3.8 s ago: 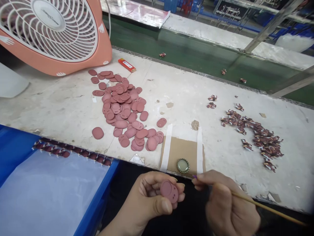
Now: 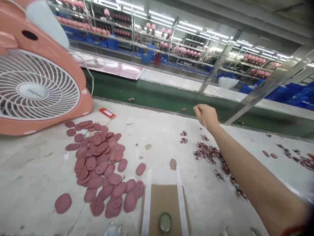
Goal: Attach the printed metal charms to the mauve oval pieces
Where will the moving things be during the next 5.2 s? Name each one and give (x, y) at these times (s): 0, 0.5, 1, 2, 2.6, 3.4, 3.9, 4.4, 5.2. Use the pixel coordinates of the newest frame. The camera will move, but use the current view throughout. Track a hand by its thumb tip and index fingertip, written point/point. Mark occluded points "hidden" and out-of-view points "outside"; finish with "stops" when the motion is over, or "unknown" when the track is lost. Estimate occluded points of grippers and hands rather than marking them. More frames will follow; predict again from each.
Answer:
wooden glue applicator with purple needle tip: (204, 120) (194, 114) outside outside outside outside outside outside outside
printed metal charm: (184, 109) (190, 109) outside outside outside outside outside outside outside
right hand: (192, 108)/(193, 108) (187, 105)/(188, 105) outside outside outside outside unknown

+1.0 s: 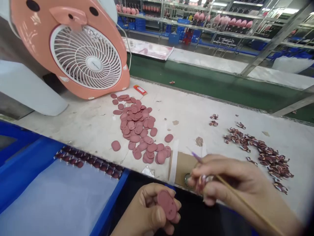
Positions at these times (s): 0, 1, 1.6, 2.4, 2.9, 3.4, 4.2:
wooden glue applicator with purple needle tip: (235, 193) (206, 222) (205, 221) (195, 220) (194, 217) (192, 214) (199, 231)
mauve oval piece: hidden (168, 210) (169, 207) (164, 210) (164, 206) (164, 203) (166, 207)
printed metal charm: (203, 182) (180, 203) (179, 203) (181, 226) (179, 221) (177, 216) (172, 208)
right hand: (203, 183)/(197, 175) (178, 211)/(169, 209) (178, 209)/(170, 209) (179, 227)/(174, 222) unknown

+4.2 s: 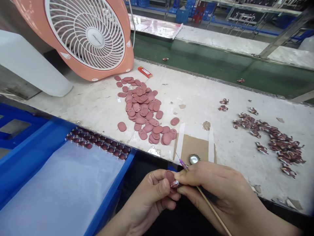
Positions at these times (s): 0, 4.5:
wooden glue applicator with purple needle tip: (205, 198) (217, 174)
mauve oval piece: (171, 179) (98, 145)
printed metal charm: (175, 184) (96, 144)
left hand: (171, 180)/(175, 182) (183, 209)/(187, 210)
right hand: (182, 185)/(175, 186) (202, 174)/(191, 159)

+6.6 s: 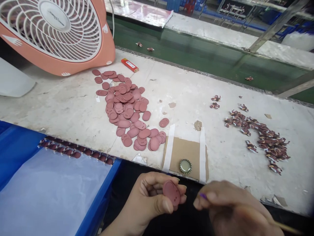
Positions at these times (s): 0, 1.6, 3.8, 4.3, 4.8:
wooden glue applicator with purple needle tip: (253, 216) (249, 218) hidden hidden (237, 188)
printed metal charm: (151, 49) (151, 49) (151, 49) (235, 21) (179, 169)
right hand: (240, 194)/(207, 192) (237, 201)/(203, 200) (219, 50)/(220, 55) (214, 55)/(215, 57) (180, 173)/(173, 170)

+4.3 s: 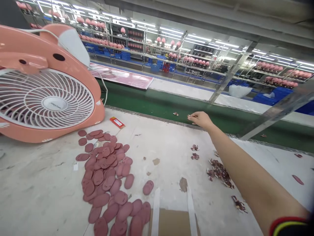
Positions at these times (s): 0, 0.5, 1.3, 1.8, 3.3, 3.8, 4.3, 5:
printed metal charm: (189, 117) outside outside outside outside outside outside outside
right hand: (186, 115)/(187, 115) outside unknown

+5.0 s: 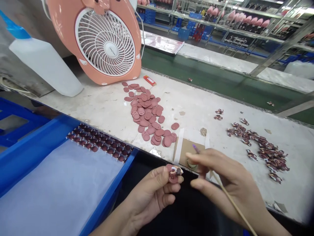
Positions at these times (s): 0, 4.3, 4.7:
mauve oval piece: (172, 174) hidden (100, 138)
printed metal charm: (176, 172) hidden (97, 138)
left hand: (171, 169)/(176, 172) (133, 149)/(129, 134) (150, 167)/(149, 167)

